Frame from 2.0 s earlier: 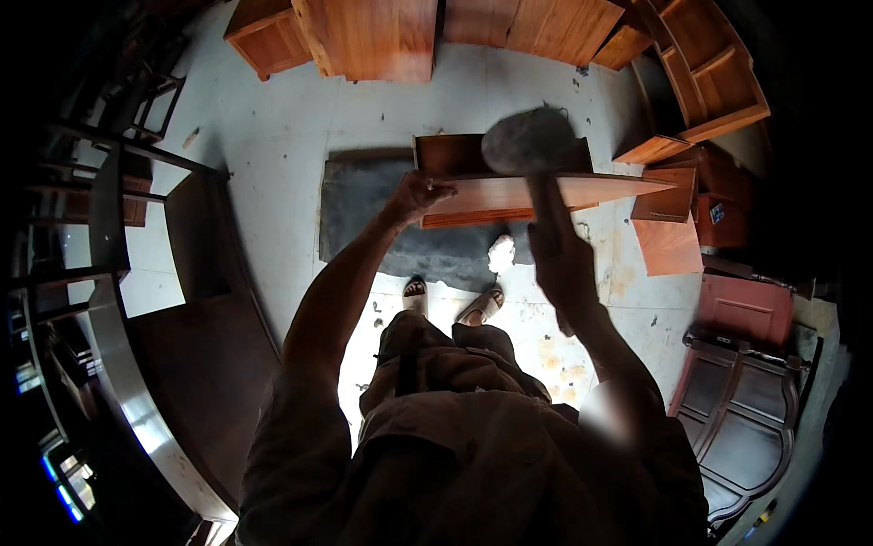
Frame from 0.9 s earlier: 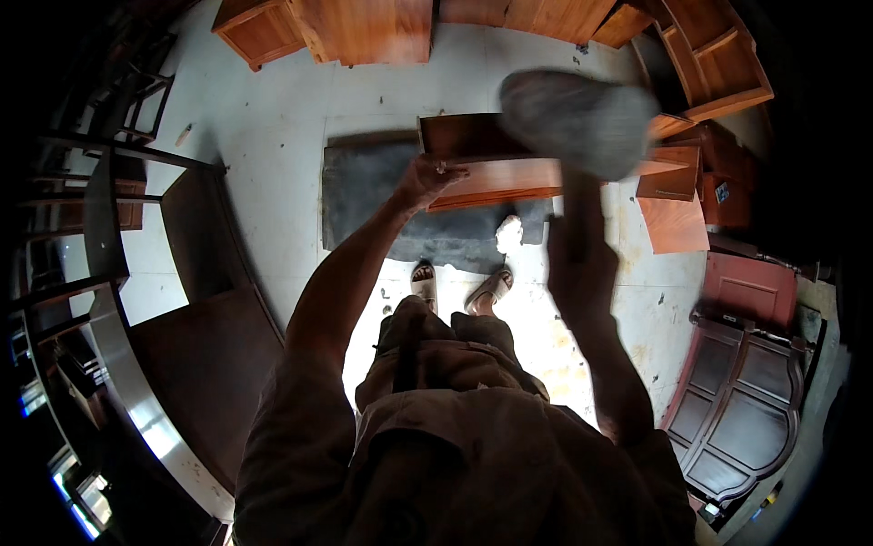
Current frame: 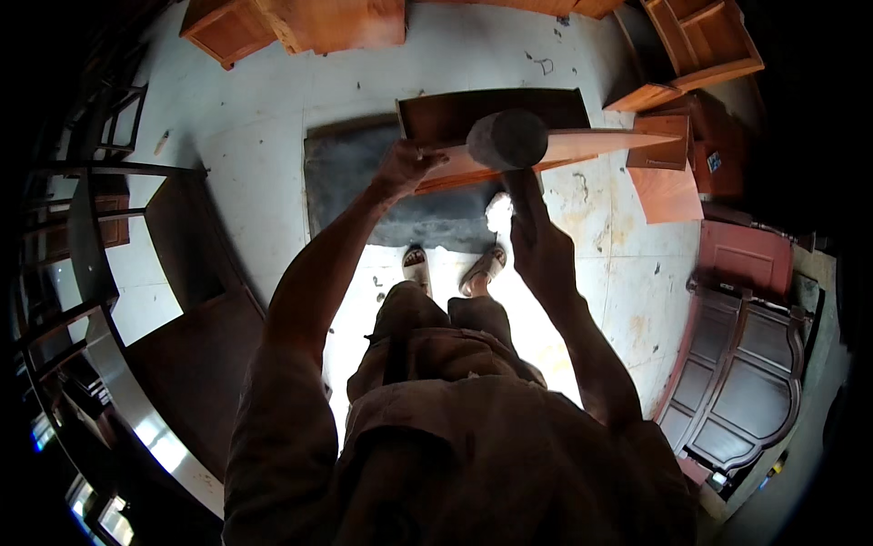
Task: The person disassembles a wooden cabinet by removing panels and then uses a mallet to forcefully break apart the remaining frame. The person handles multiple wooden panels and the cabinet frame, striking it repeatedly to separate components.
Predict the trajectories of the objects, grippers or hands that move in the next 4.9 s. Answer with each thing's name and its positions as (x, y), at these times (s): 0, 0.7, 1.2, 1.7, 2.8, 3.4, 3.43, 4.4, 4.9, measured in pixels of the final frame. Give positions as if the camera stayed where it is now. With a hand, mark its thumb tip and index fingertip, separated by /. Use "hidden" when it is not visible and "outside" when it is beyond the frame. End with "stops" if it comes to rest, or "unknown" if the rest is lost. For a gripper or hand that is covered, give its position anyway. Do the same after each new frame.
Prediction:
rubber mallet with wooden handle: (513, 158) (581, 208) (549, 324) (544, 326) (547, 296) (687, 144) (688, 138) (637, 271) (648, 267)
large reddish wooden panel: (535, 150) (523, 154) (542, 159) (542, 159) (542, 159) (518, 141) (518, 140) (518, 158) (536, 189)
left hand: (439, 156)/(437, 149) (444, 160)/(437, 144) (482, 305)/(477, 296) (515, 328)/(517, 332) (541, 181)/(548, 153) (499, 144)/(479, 131) (499, 143)/(479, 132) (511, 151)/(506, 145) (524, 159)/(529, 147)
right hand: (517, 224)/(533, 175) (546, 253)/(559, 236) (547, 361)/(558, 355) (547, 359)/(557, 353) (537, 329)/(546, 331) (671, 194)/(689, 174) (675, 189)/(693, 168) (632, 281)/(633, 286) (646, 292)/(648, 289)

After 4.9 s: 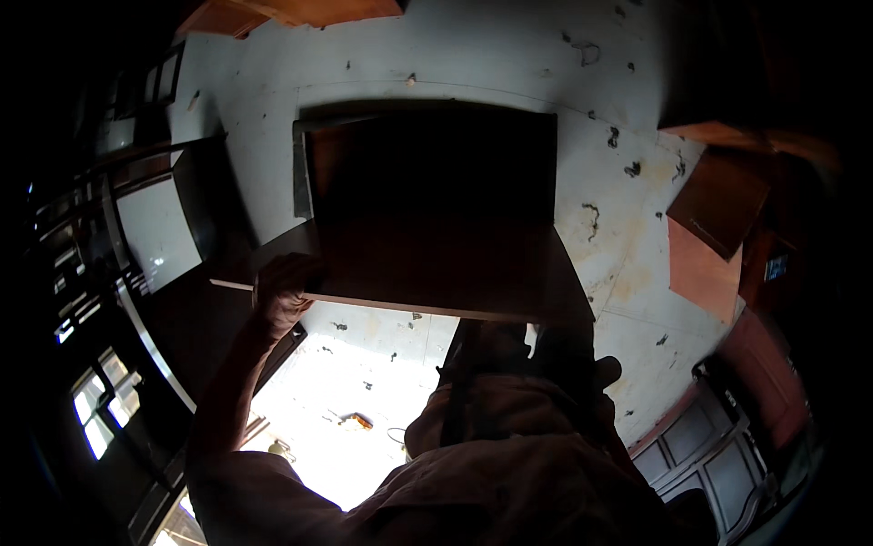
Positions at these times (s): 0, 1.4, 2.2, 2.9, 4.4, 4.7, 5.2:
rubber mallet with wooden handle: (604, 373) (669, 284) (658, 253) (586, 311) (645, 313) (644, 288) (604, 298)
large reddish wooden panel: (416, 270) (453, 297) (429, 276) (426, 208) (437, 203) (422, 219) (415, 259)
left hand: (322, 279)/(325, 269) (437, 275)/(367, 275) (379, 294)/(345, 279) (359, 238)/(347, 230) (369, 228)/(359, 210) (345, 250)/(340, 244) (330, 278)/(319, 267)
right hand: (580, 400)/(589, 395) (660, 312)/(667, 319) (662, 286)/(666, 282) (591, 377)/(618, 323) (578, 381)/(613, 335) (607, 335)/(611, 330) (580, 342)/(581, 339)

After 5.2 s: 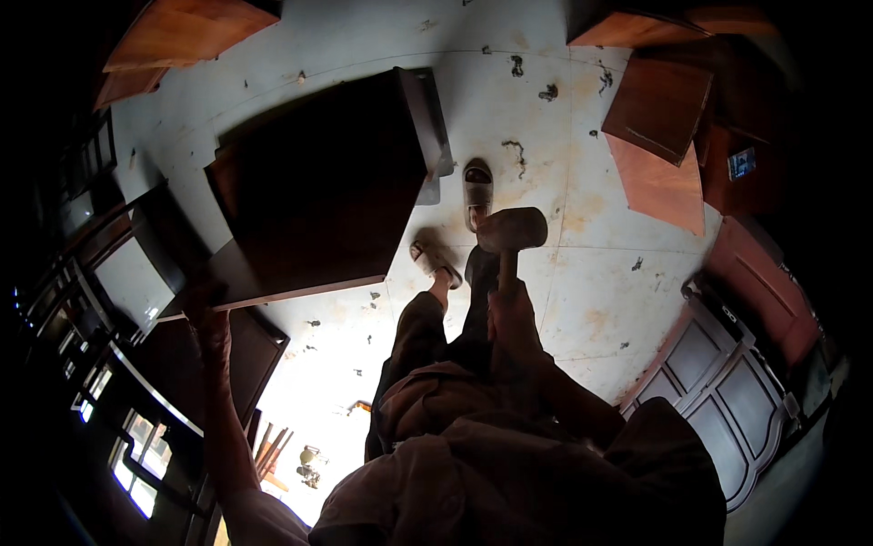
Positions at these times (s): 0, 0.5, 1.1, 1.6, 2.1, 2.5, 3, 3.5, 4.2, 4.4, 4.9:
rubber mallet with wooden handle: (511, 240) (545, 249) (167, 317) (162, 333) (137, 370) (104, 411) (163, 369) (230, 300) (417, 494) (359, 340) (221, 325)
large reddish wooden panel: (307, 253) (292, 239) (296, 208) (296, 208) (296, 208) (282, 212) (288, 200) (284, 206) (289, 235) (288, 237) (267, 240)
left hand: (230, 293)/(220, 286) (250, 283)/(223, 265) (275, 319)/(265, 312) (356, 357)/(353, 352) (232, 282)/(206, 271) (209, 260)/(208, 245) (212, 251)/(212, 237) (213, 252)/(213, 241) (205, 274)/(194, 268) (203, 276)/(193, 271) (196, 270)/(173, 263)
right hand: (491, 294)/(496, 290) (481, 318)/(500, 286) (214, 344)/(176, 328) (201, 360)/(168, 348) (189, 384)/(157, 376) (174, 395)/(155, 380) (216, 375)/(187, 365) (272, 350)/(256, 332) (359, 394)/(358, 397) (361, 362)/(372, 352) (259, 364)/(240, 336)

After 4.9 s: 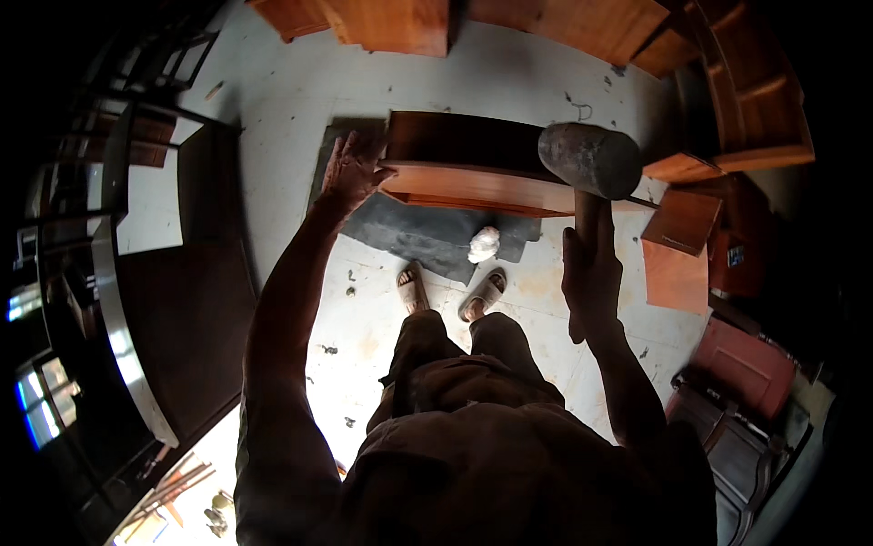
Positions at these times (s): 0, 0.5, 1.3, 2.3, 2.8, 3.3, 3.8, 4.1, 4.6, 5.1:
rubber mallet with wooden handle: (589, 177) (415, 169) (623, 206) (550, 163) (596, 202) (654, 220) (583, 163) (408, 170) (454, 177) (752, 256)
large reddish wooden panel: (491, 187) (499, 187) (488, 190) (480, 189) (493, 195) (495, 196) (468, 188) (505, 195) (462, 187) (487, 189)
left hand: (389, 170)/(377, 143) (383, 172)/(383, 166) (394, 178)/(387, 171) (382, 174)/(376, 159) (403, 178)/(395, 167) (392, 179)/(380, 169) (370, 188)/(365, 166) (384, 179)/(386, 174) (374, 178)/(375, 170) (401, 182)/(396, 165)
right hand: (566, 239)/(597, 195) (431, 232)/(443, 181) (612, 249)/(647, 230) (507, 231)/(555, 188) (570, 253)/(603, 226) (619, 252)/(652, 231) (477, 236)/(507, 191) (406, 226)/(425, 181) (439, 237)/(467, 194) (685, 270)/(736, 266)

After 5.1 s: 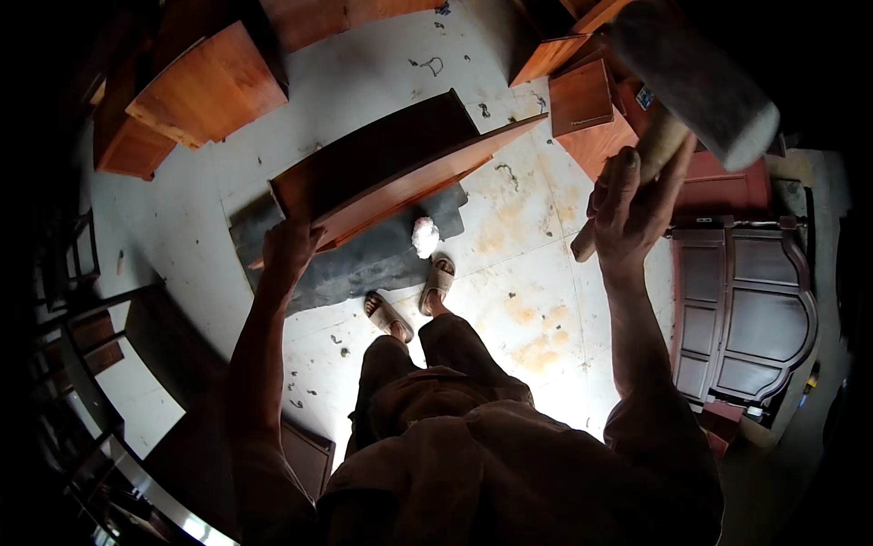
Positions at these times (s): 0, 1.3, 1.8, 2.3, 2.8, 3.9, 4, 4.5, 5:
rubber mallet with wooden handle: (682, 106) (483, 283) (484, 279) (495, 176) (496, 176) (495, 243) (503, 227) (389, 225) (315, 232)
large reddish wooden panel: (402, 188) (386, 207) (344, 238) (331, 254) (342, 244) (439, 184) (434, 178) (377, 212) (366, 223)
left hand: (323, 232)/(310, 221) (319, 238)/(317, 227) (247, 262)/(269, 250) (240, 287)/(239, 272) (258, 269)/(271, 249) (378, 214)/(371, 206) (392, 203)/(382, 195) (337, 310)/(317, 297) (306, 241)/(297, 223)
right hand: (625, 159)/(671, 124) (483, 292)/(477, 301) (482, 277)/(474, 290) (483, 163)/(481, 176) (486, 163)/(483, 178) (485, 271)/(486, 269) (496, 266)/(498, 262) (408, 292)/(412, 243) (346, 285)/(344, 245)

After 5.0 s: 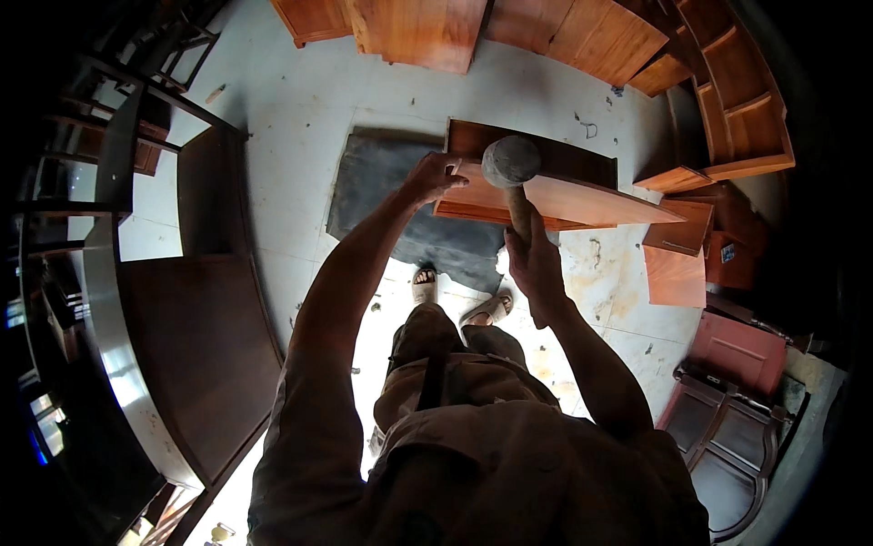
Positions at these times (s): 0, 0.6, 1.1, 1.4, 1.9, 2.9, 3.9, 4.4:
rubber mallet with wooden handle: (514, 179) (534, 143) (553, 159) (573, 192) (601, 182) (532, 191) (655, 247) (727, 225)
large reddish wooden panel: (552, 201) (551, 192) (534, 191) (537, 193) (536, 189) (505, 189) (579, 191) (600, 206)
left hand: (466, 184)/(462, 165) (464, 176)/(459, 177) (459, 181)/(454, 180) (464, 179)/(461, 178) (461, 180)/(461, 174) (464, 178)/(457, 180) (500, 189)/(493, 166) (476, 185)/(466, 175)
right hand: (509, 235)/(528, 204) (520, 208)/(545, 182) (532, 219)/(548, 211) (540, 235)/(555, 228) (549, 228)/(560, 222) (542, 246)/(552, 248) (628, 278)/(640, 279) (702, 249)/(708, 247)

